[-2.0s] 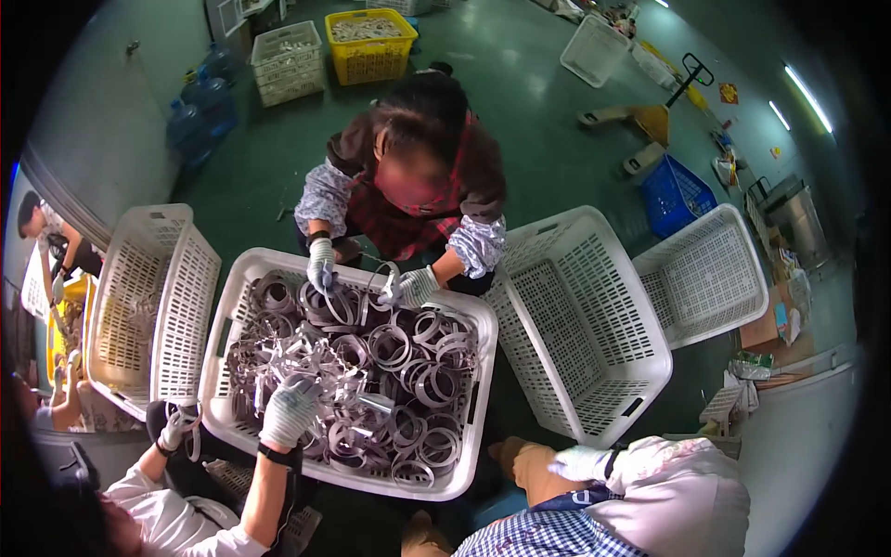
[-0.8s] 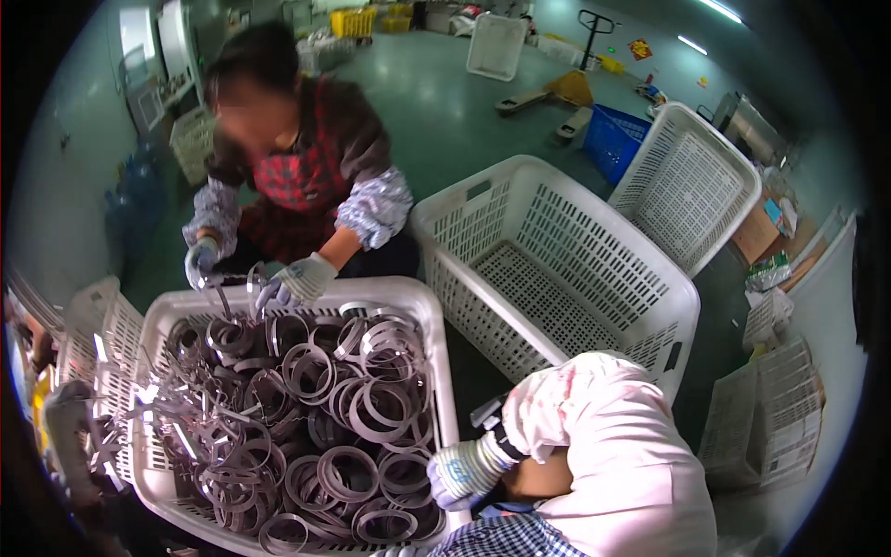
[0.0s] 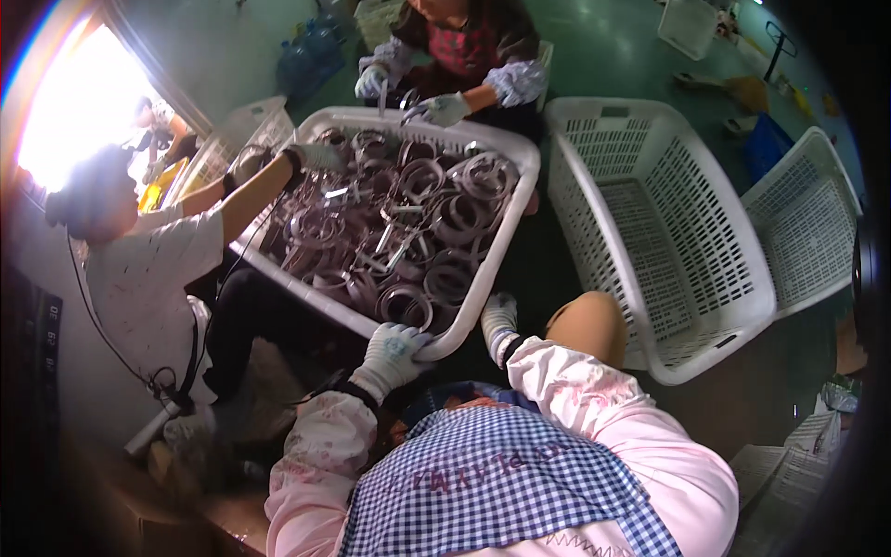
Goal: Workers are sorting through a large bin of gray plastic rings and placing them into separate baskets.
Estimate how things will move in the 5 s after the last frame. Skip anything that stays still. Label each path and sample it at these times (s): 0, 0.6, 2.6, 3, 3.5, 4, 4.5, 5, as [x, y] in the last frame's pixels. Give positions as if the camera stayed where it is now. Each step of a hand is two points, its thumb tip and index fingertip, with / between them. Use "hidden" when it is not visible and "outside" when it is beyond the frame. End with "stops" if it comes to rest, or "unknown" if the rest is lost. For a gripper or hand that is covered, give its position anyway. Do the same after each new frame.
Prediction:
metal clip rack with gray rings: hidden hidden [386, 263] [370, 257] [417, 268] [376, 260] [361, 264] [373, 271]
left hand: [430, 361]/[428, 342] [415, 290]/[397, 267] [371, 277]/[349, 228] [365, 259]/[320, 233] [369, 267]/[329, 235] [392, 282]/[354, 239] [347, 270]/[353, 245] [331, 271]/[346, 243]
right hand: [492, 291]/[495, 296] [421, 373]/[421, 368] [392, 209]/[389, 221] [380, 233]/[378, 232] [430, 250]/[438, 250] [388, 255]/[377, 235] [383, 291]/[375, 227] [380, 309]/[381, 260]

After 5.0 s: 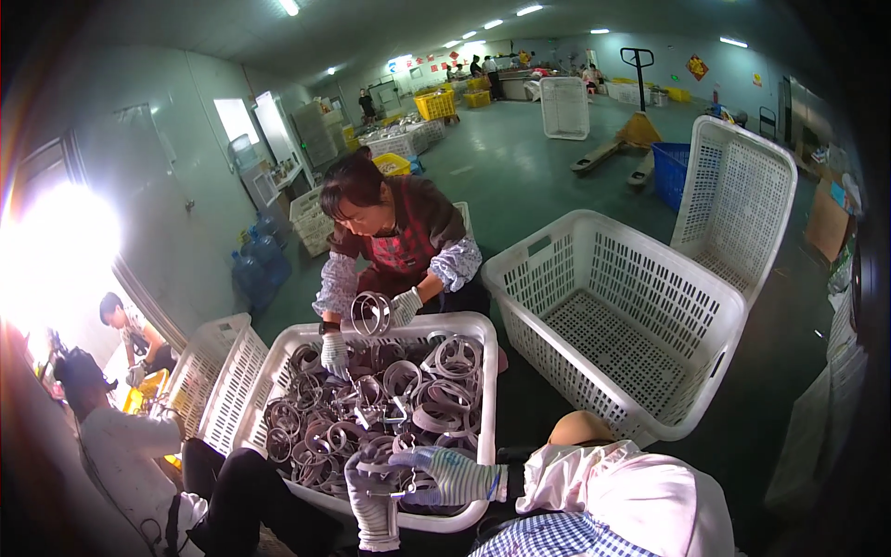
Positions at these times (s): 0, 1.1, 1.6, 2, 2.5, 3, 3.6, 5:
metal clip rack with gray rings: [387, 471] [387, 467] [362, 469] [361, 480] [385, 466] [395, 468] [416, 461] [388, 463]
gray plastic ring: hidden hidden hidden [437, 434] [421, 453] [421, 466] [431, 444] hidden
left hand: [351, 479]/[354, 453] [347, 464]/[370, 458] [324, 474]/[330, 464] [353, 474]/[356, 479] [396, 473]/[389, 486] [395, 475]/[384, 456] [402, 483]/[392, 458] [394, 475]/[379, 459]
right hand: [406, 499]/[391, 461] [416, 474]/[407, 453] [436, 480]/[431, 467] [412, 417]/[405, 415] [396, 447]/[387, 448] [403, 454]/[403, 448] [417, 441]/[415, 443] [395, 464]/[399, 458]

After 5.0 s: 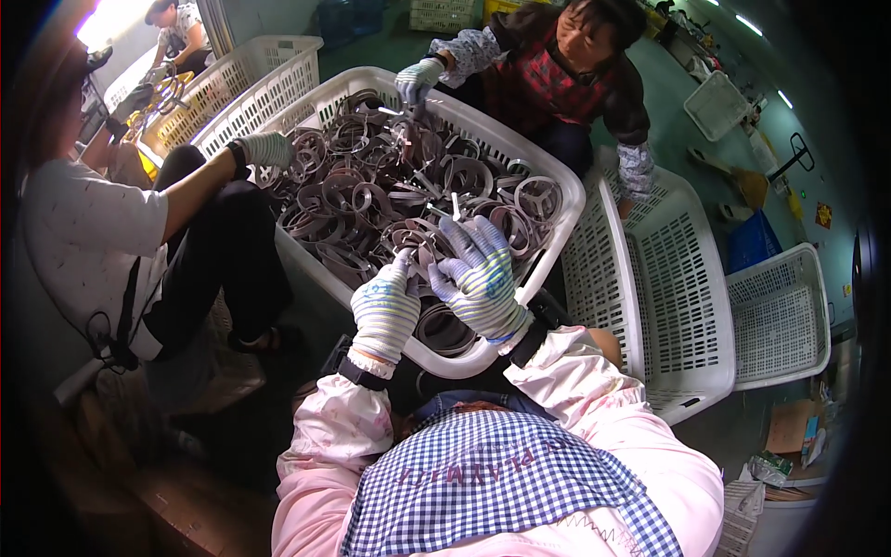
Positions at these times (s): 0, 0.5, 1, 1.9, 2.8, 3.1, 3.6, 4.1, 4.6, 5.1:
metal clip rack with gray rings: [422, 262] [422, 257] [375, 227] [377, 222] [442, 259] [449, 263] [456, 264] [453, 255] [657, 234] hidden
gray plastic ring: hidden hidden [383, 209] [383, 207] [456, 254] [460, 258] [463, 262] [456, 250] [656, 230] hidden
gray plastic ring: hidden hidden hidden [461, 285] [486, 247] [497, 253] [484, 257] [477, 244] [671, 235] hidden
left hand: [410, 279]/[407, 250] [412, 281]/[408, 252] [376, 252]/[365, 241] [382, 252]/[373, 232] [421, 279]/[426, 256] [423, 280]/[427, 257] [421, 288]/[428, 264] [417, 288]/[424, 258] [404, 299]/[403, 274] [395, 304]/[396, 291]
right hand: [438, 269]/[448, 265] [415, 265]/[450, 238] [451, 254]/[460, 247] [469, 304]/[481, 289] [476, 232]/[458, 219] [470, 243]/[466, 246] [479, 252]/[478, 238] [495, 252]/[492, 255] [676, 256]/[673, 258] [584, 346]/[591, 348]

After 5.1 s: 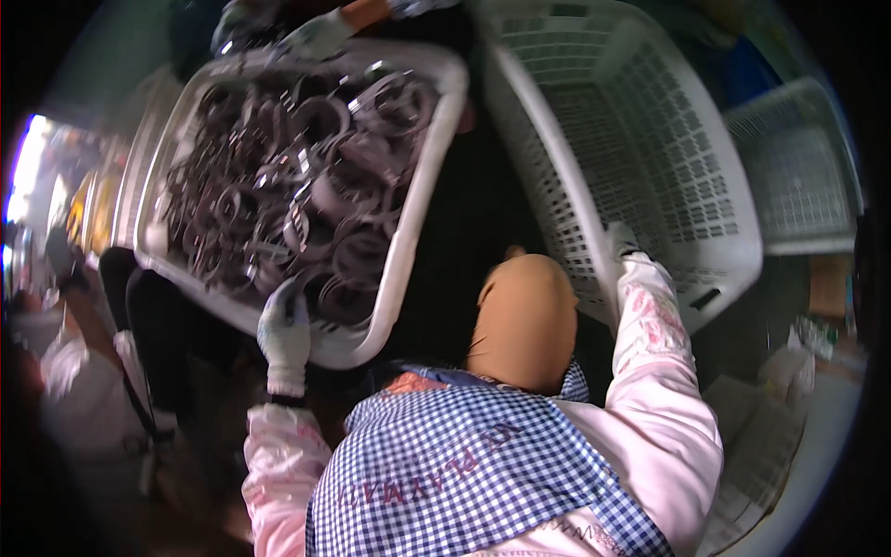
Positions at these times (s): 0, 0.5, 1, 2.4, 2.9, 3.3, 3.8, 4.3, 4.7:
metal clip rack with gray rings: [401, 104] [401, 104] [401, 104] [401, 104] [401, 104] [428, 82] [302, 242] [286, 271] [317, 247]
gray plastic ring: hidden hidden hidden [228, 326] [290, 252] [317, 233] [261, 234] [307, 244] [378, 130]
left hand: [298, 296]/[295, 282] [329, 316]/[321, 303] [398, 334]/[403, 327] [262, 347]/[254, 339] [342, 301]/[327, 272] [363, 291]/[353, 260] [329, 253]/[283, 220] [292, 267]/[296, 232] [327, 267]/[326, 241]
right hand: [595, 229]/[606, 229] [651, 210]/[648, 212] [586, 145]/[604, 120] [571, 149]/[589, 122] [439, 86]/[447, 66] [442, 38]/[452, 38] [292, 174]/[306, 180] [313, 251]/[297, 218] [360, 125]/[362, 107]

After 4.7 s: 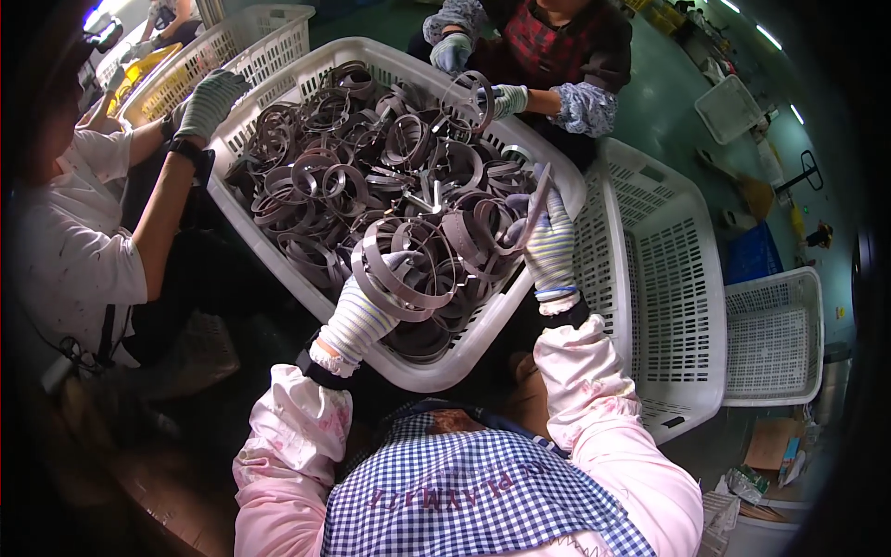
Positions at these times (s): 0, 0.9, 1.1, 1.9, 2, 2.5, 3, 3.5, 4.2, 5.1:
metal clip rack with gray rings: [404, 267] [432, 267] [430, 267] [430, 266] [428, 261] [418, 259] [414, 249] [637, 233] hidden hidden
gray plastic ring: [530, 209] [474, 260] [469, 261] [457, 261] [454, 253] [442, 249] [439, 235] [653, 229] hidden hidden
left hand: [412, 290]/[416, 267] [391, 279]/[394, 264] [388, 281]/[389, 266] [391, 287]/[393, 265] [394, 284]/[389, 270] [401, 283]/[387, 271] [388, 271]/[386, 264] [405, 287]/[393, 249] [373, 262]/[368, 241] [394, 282]/[379, 208]
right hand: [525, 198]/[524, 183] [461, 244]/[452, 219] [460, 247]/[454, 225] [455, 252]/[453, 245] [467, 235]/[463, 234] [457, 271]/[445, 261] [476, 252]/[468, 246] [667, 256]/[666, 259] [635, 318]/[635, 320] [435, 240]/[420, 237]

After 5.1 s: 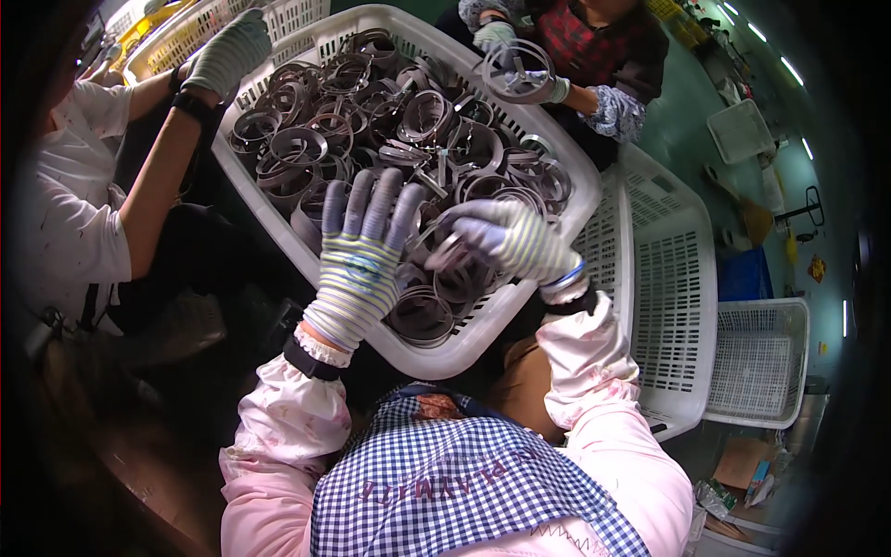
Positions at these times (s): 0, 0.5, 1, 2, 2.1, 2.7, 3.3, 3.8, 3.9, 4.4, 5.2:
metal clip rack with gray rings: [445, 248] [439, 303] [426, 259] [416, 261] [416, 259] [539, 186] [448, 228] [438, 242] [436, 242] [443, 228] [446, 223]
left hand: [410, 263]/[407, 184] [419, 343]/[446, 242] [398, 228]/[395, 194] [399, 229]/[418, 195] [394, 226]/[415, 191] [419, 236]/[398, 184] [435, 262]/[415, 198] [443, 270]/[417, 212] [442, 264]/[418, 210] [415, 254]/[408, 195] [453, 294]/[399, 182]
right hand: [461, 224]/[443, 219] [451, 267]/[447, 262] [495, 205]/[469, 212] [416, 295]/[413, 225] [420, 286]/[416, 224] [554, 193]/[558, 168] [484, 243]/[473, 192] [497, 235]/[443, 208] [484, 233]/[446, 208] [481, 234]/[459, 235] [469, 254]/[490, 178]

